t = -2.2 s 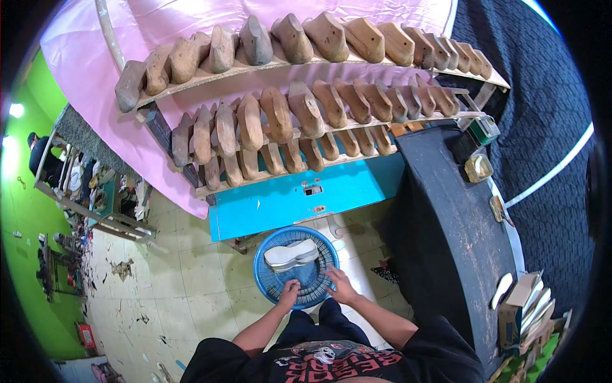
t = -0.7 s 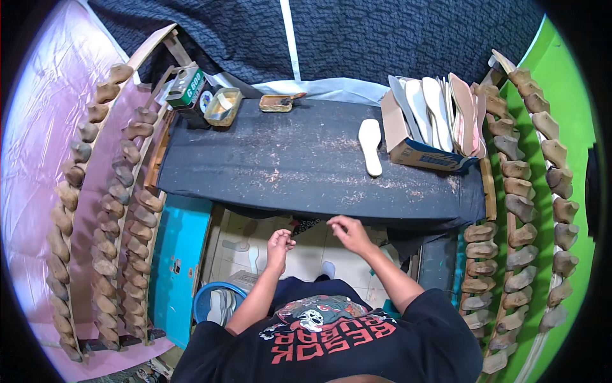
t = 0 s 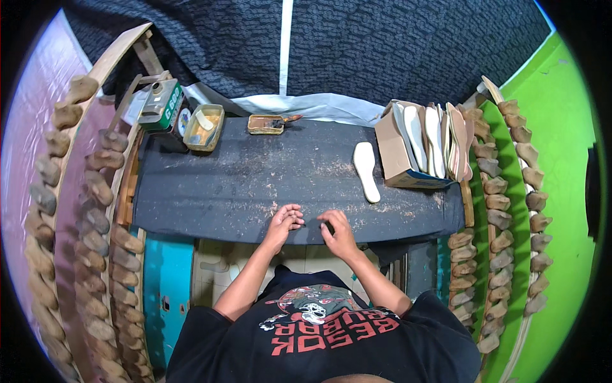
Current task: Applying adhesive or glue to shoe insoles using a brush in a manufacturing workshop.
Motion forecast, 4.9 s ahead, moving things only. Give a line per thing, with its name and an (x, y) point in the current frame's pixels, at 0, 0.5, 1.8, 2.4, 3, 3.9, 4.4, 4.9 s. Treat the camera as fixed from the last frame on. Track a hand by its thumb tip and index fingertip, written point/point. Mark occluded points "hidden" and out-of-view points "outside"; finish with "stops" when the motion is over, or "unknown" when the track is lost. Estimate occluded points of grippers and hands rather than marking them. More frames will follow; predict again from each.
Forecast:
brown and white insole: (365, 170) (365, 170) (348, 159) (349, 178) (328, 197) (261, 187) (252, 179) (259, 179)
glue brush with orange handle: (286, 120) (286, 120) (286, 120) (286, 120) (286, 120) (283, 120) (267, 101) (277, 110)
left hand: (295, 215)/(298, 208) (325, 205)/(328, 197) (345, 155)/(345, 151) (343, 173)/(342, 161) (323, 190)/(326, 185) (240, 179)/(271, 179) (237, 170)/(261, 169) (244, 169)/(267, 169)
right hand: (323, 227)/(321, 221) (346, 215)/(349, 200) (354, 192)/(358, 175) (355, 184)/(362, 172) (339, 193)/(337, 181) (291, 117)/(296, 116) (281, 103)/(282, 102) (289, 115)/(289, 111)

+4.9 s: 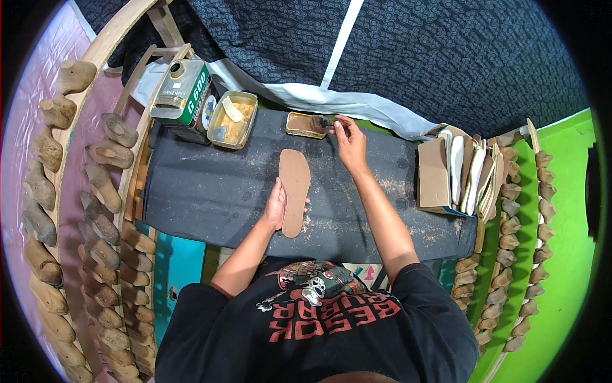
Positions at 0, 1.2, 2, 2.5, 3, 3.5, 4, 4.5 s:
brown and white insole: (295, 191) (333, 180) (323, 186) (326, 190) (323, 189) (309, 186) (284, 191) (302, 181)
glue brush with orange handle: (330, 123) (402, 167) (394, 220) (386, 201) (370, 159) (341, 160) (328, 124) (332, 124)
left hand: (278, 177)/(303, 177) (316, 161)/(343, 168) (302, 170)/(332, 169) (304, 175)/(336, 178) (304, 173)/(335, 174) (289, 170)/(318, 171) (263, 178)/(292, 174) (282, 165)/(311, 165)
right hand: (337, 123)/(336, 118) (380, 160)/(380, 150) (365, 202)/(363, 195) (361, 182)/(361, 175) (353, 146)/(355, 138) (337, 147)/(335, 139) (328, 122)/(330, 115) (345, 118)/(343, 110)

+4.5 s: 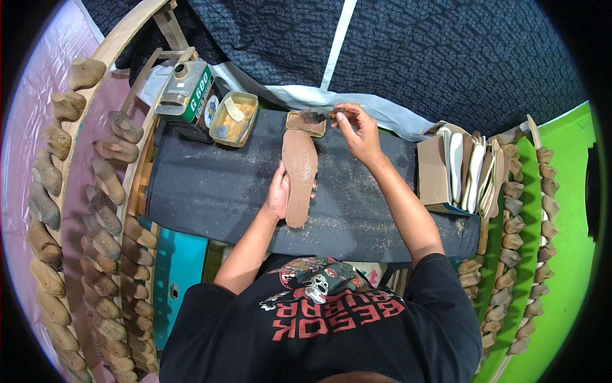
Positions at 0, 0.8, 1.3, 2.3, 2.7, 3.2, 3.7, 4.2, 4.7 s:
brown and white insole: (300, 177) (313, 180) (315, 180) (316, 180) (312, 179) (311, 178) (310, 175) (298, 173) (287, 163)
glue brush with orange handle: (323, 116) (321, 130) (324, 129) (331, 138) (326, 164) (328, 160) (332, 143) (328, 116) (324, 122)
left hand: (280, 162)/(309, 162) (296, 157)/(325, 161) (298, 156)/(327, 163) (301, 158)/(331, 166) (296, 159)/(324, 164) (296, 159)/(327, 164) (292, 155)/(324, 161) (279, 155)/(309, 157) (271, 155)/(293, 148)
right hand: (340, 114)/(338, 107) (328, 137)/(325, 125) (330, 131)/(332, 121) (337, 137)/(337, 128) (330, 169)/(329, 161) (332, 169)/(330, 159) (338, 150)/(337, 142) (333, 114)/(335, 105) (325, 120)/(326, 114)

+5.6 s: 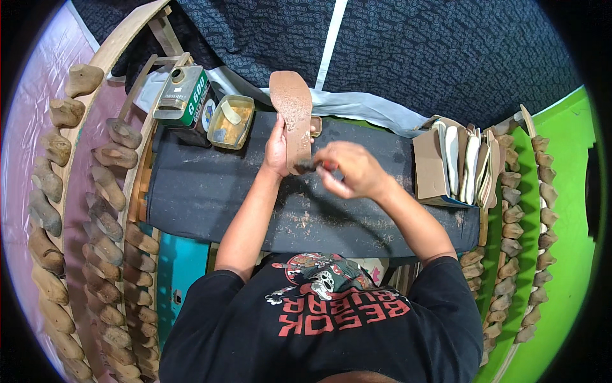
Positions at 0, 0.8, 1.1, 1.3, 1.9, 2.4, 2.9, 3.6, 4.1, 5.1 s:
brown and white insole: (295, 120) (311, 126) (308, 124) (312, 126) (307, 124) (305, 123) (306, 123) (306, 120) (309, 123) (277, 142)
glue brush with orange handle: (317, 165) (329, 131) (321, 154) (329, 132) (325, 150) (323, 150) (329, 151) (343, 132) (339, 129) (324, 118)
left hand: (278, 117)/(304, 113) (294, 118)/(318, 113) (291, 117)/(318, 118) (296, 118)/(322, 112) (290, 117)/(316, 113) (290, 116)/(315, 114) (288, 114)/(315, 112) (288, 114)/(316, 114) (289, 116)/(316, 115) (259, 137)/(283, 134)
right hand: (323, 170)/(320, 161) (333, 137)/(332, 127) (326, 155)/(324, 146) (331, 134)/(334, 124) (329, 149)/(331, 140) (328, 154)/(329, 144) (332, 151)/(334, 143) (350, 132)/(352, 123) (344, 122)/(348, 115) (331, 121)/(333, 117)

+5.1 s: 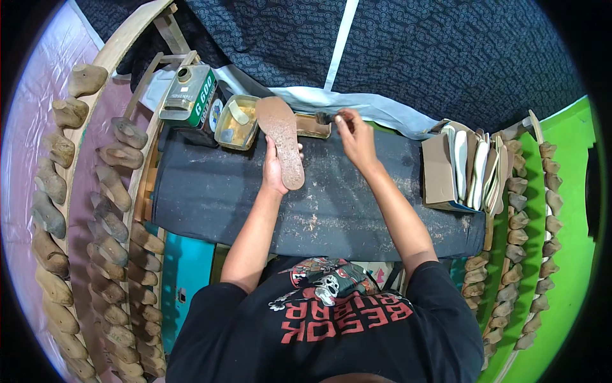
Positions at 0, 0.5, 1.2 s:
brown and white insole: (283, 142) (283, 138) (294, 128)
glue brush with orange handle: (331, 118) (331, 114) (333, 155)
left hand: (265, 136)/(289, 134) (265, 132)/(287, 127) (275, 123)/(302, 122)
right hand: (339, 121)/(341, 116) (338, 120)/(339, 112) (340, 153)/(346, 144)

